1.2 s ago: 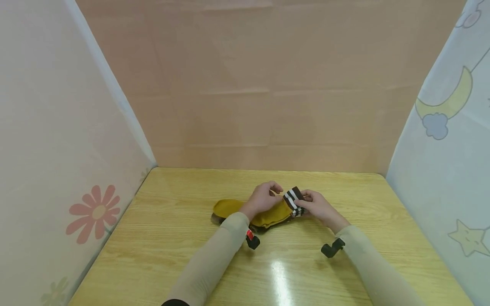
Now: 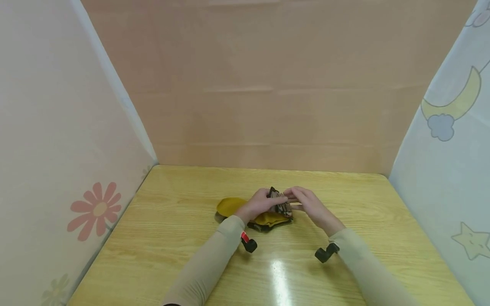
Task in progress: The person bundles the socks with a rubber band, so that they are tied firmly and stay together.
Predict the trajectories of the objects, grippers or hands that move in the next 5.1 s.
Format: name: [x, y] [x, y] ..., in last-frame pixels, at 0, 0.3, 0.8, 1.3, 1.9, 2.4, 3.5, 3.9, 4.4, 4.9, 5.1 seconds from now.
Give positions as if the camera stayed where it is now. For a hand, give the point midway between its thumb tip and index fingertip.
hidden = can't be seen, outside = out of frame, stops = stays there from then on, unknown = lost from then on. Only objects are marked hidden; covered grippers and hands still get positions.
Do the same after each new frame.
right hand: [292, 193] [286, 195] [292, 203] [289, 209] [293, 208] [301, 216] [299, 196] [297, 190] [294, 193] [285, 201] [288, 198]

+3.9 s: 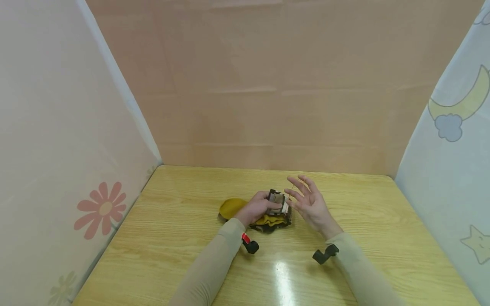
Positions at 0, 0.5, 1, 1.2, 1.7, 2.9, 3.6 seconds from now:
right hand: [300, 191] [297, 194] [287, 202] [291, 199] [296, 196] [299, 208] [302, 212]

